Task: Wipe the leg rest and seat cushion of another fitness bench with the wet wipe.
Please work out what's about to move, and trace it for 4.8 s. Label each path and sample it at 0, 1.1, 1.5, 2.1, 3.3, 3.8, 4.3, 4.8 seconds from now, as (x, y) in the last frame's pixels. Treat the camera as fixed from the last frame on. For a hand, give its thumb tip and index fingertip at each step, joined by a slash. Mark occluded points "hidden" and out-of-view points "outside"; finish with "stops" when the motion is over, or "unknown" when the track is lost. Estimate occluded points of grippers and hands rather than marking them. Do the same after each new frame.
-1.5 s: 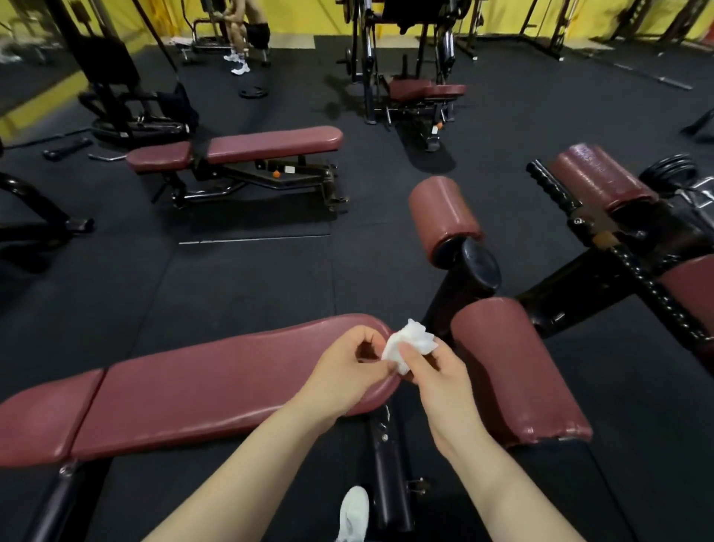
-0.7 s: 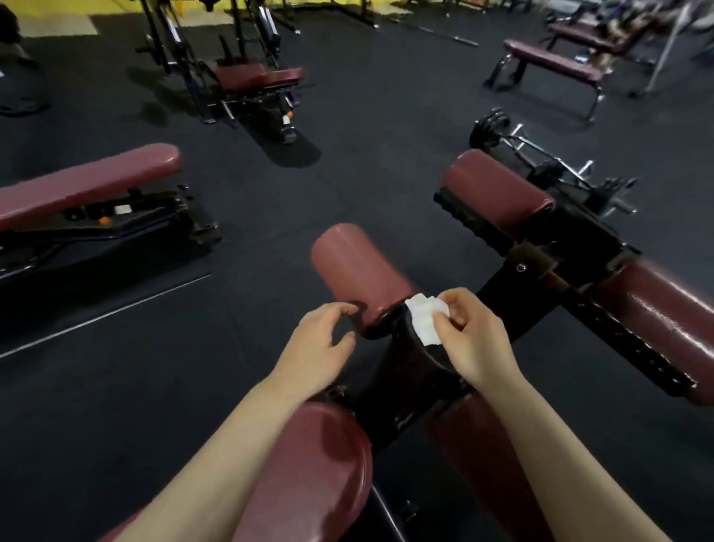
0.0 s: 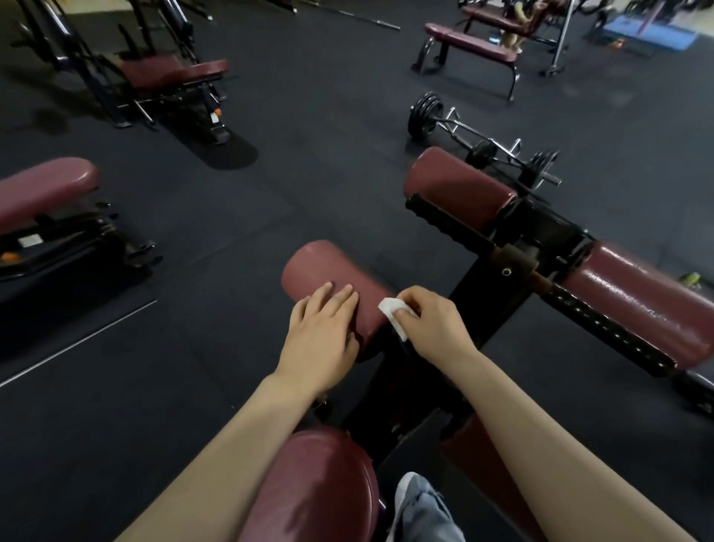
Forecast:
white wet wipe: (393, 314) (312, 234) (390, 286) (333, 295) (317, 244) (353, 287) (383, 312) (358, 280)
left hand: (349, 330)/(353, 287) (340, 332)/(354, 300) (326, 323)/(345, 292) (311, 358)/(320, 299) (304, 368)/(309, 304) (314, 362)/(320, 294) (312, 363)/(307, 303) (310, 363)/(310, 298)
right hand: (398, 304)/(396, 308) (321, 232)/(322, 240) (386, 284)/(386, 287) (341, 282)/(337, 279) (333, 238)/(328, 239) (365, 273)/(358, 268) (394, 298)/(389, 304) (373, 272)/(367, 271)

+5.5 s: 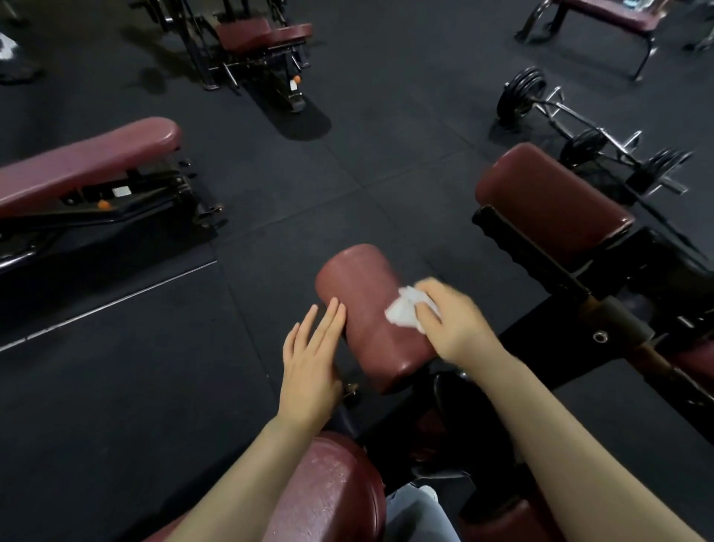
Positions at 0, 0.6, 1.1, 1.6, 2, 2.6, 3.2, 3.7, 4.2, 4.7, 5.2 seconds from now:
white wet wipe: (408, 307) (370, 284) (343, 240) (355, 299) (352, 270) (411, 374) (426, 525) outside (328, 435) (157, 527) (328, 447)
left hand: (321, 381)/(337, 305) (331, 373)/(345, 298) (327, 362)/(340, 290) (329, 378)/(329, 305) (321, 377)/(327, 307) (324, 392)/(332, 327) (402, 507)/(405, 521) outside outside outside outside
right hand: (420, 301)/(413, 299) (388, 280)/(384, 277) (358, 230)/(355, 229) (370, 284)/(366, 279) (371, 264)/(370, 266) (434, 377)/(431, 375) (446, 510)/(438, 517) outside (335, 442)/(335, 420) outside (330, 478)/(326, 457)

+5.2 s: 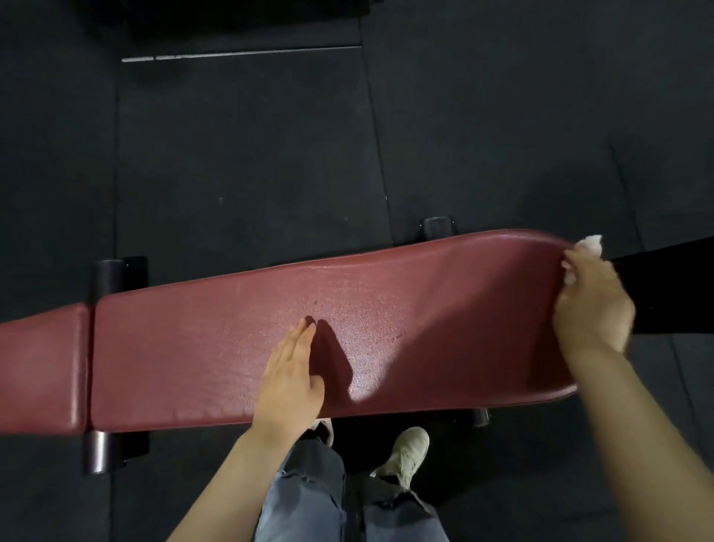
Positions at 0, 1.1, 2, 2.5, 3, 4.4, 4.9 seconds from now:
white wet wipe: (587, 248) (324, 316) (497, 297) (300, 353) (504, 340) (492, 365) (370, 423)
left hand: (304, 373)/(310, 316) (310, 415)/(294, 365) (308, 434)/(293, 383) (299, 457)/(287, 403) (312, 454)/(300, 399) (323, 475)/(300, 420) (308, 490)/(278, 438)
right hand: (578, 282)/(568, 261) (330, 338)/(312, 321) (490, 339)/(480, 318) (314, 386)/(292, 369) (482, 372)/(473, 353) (508, 399)/(480, 376) (391, 437)/(364, 420)

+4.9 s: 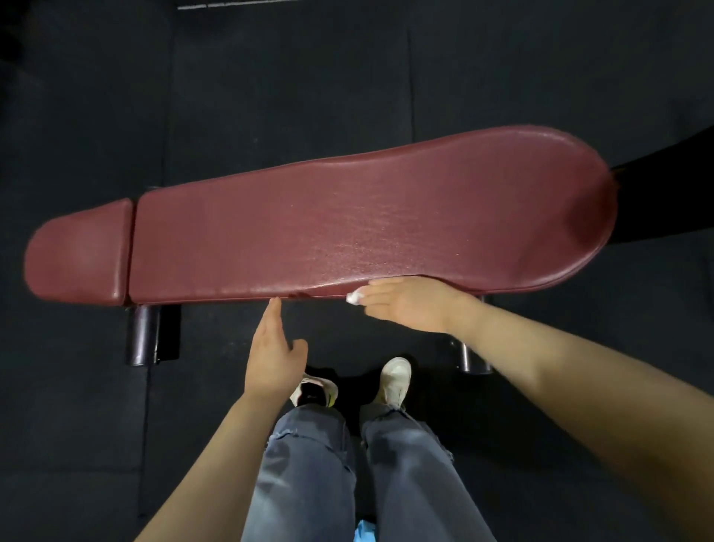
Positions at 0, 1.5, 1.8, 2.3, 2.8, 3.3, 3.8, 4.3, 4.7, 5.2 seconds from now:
white wet wipe: (355, 297) (318, 286) (318, 285) (302, 185) (330, 175) (352, 192) (389, 291) (413, 302) (424, 137) (449, 203)
left hand: (293, 341)/(273, 297) (294, 322)/(287, 278) (284, 316)/(279, 273) (277, 311)/(275, 269) (297, 304)/(297, 260) (314, 282)/(314, 239) (333, 284)/(336, 239) (357, 276)/(362, 233) (361, 276)/(367, 233) (377, 276)/(388, 233)
right hand: (372, 309)/(351, 296) (343, 295)/(325, 289) (340, 280)/(327, 285) (317, 185)/(310, 179) (339, 174)/(339, 173) (363, 186)/(363, 185) (398, 273)/(400, 283) (443, 310)/(431, 302) (445, 131)/(445, 122) (478, 200)/(478, 194)

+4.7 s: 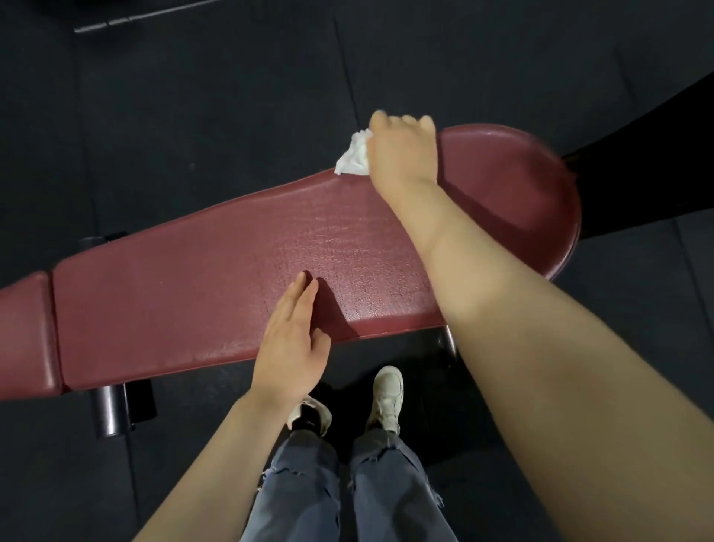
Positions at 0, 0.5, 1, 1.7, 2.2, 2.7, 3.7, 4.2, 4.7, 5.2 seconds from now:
white wet wipe: (355, 155) (396, 227) (447, 298) (490, 200) (519, 265) (537, 139) (457, 399) outside hidden outside
left hand: (313, 329)/(310, 277) (330, 326)/(333, 274) (341, 328)/(349, 272) (354, 331)/(350, 264) (359, 332)/(353, 263) (358, 332)/(353, 263) (416, 419)/(424, 384) outside unknown
right hand: (377, 146)/(374, 135) (428, 220)/(426, 214) (478, 289)/(475, 297) (521, 185)/(527, 191) (547, 281)/(550, 270) (567, 128)/(573, 131) (504, 375)/(480, 378) outside unknown

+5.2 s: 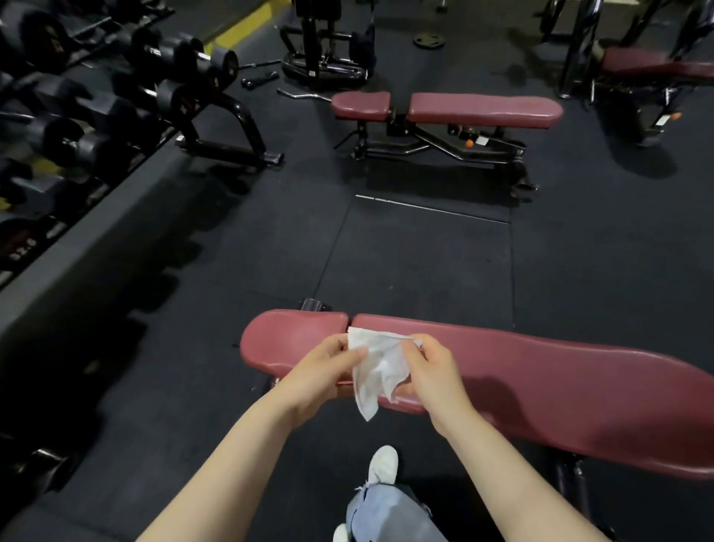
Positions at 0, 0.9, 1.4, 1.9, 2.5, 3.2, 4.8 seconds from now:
white wet wipe: (378, 367) (400, 332) (443, 333) (457, 328) (417, 329) (386, 336) (481, 372)
left hand: (365, 346)/(372, 347) (379, 316)/(382, 298) (363, 347)/(364, 336) (354, 351)/(358, 339) (326, 355)/(332, 337) (321, 368)/(327, 349) (322, 395)/(325, 370)
right hand: (408, 345)/(396, 347) (406, 327)/(403, 332) (449, 332)/(441, 335) (449, 336)/(457, 321) (429, 340)/(423, 328) (396, 345)/(388, 334) (476, 387)/(475, 379)

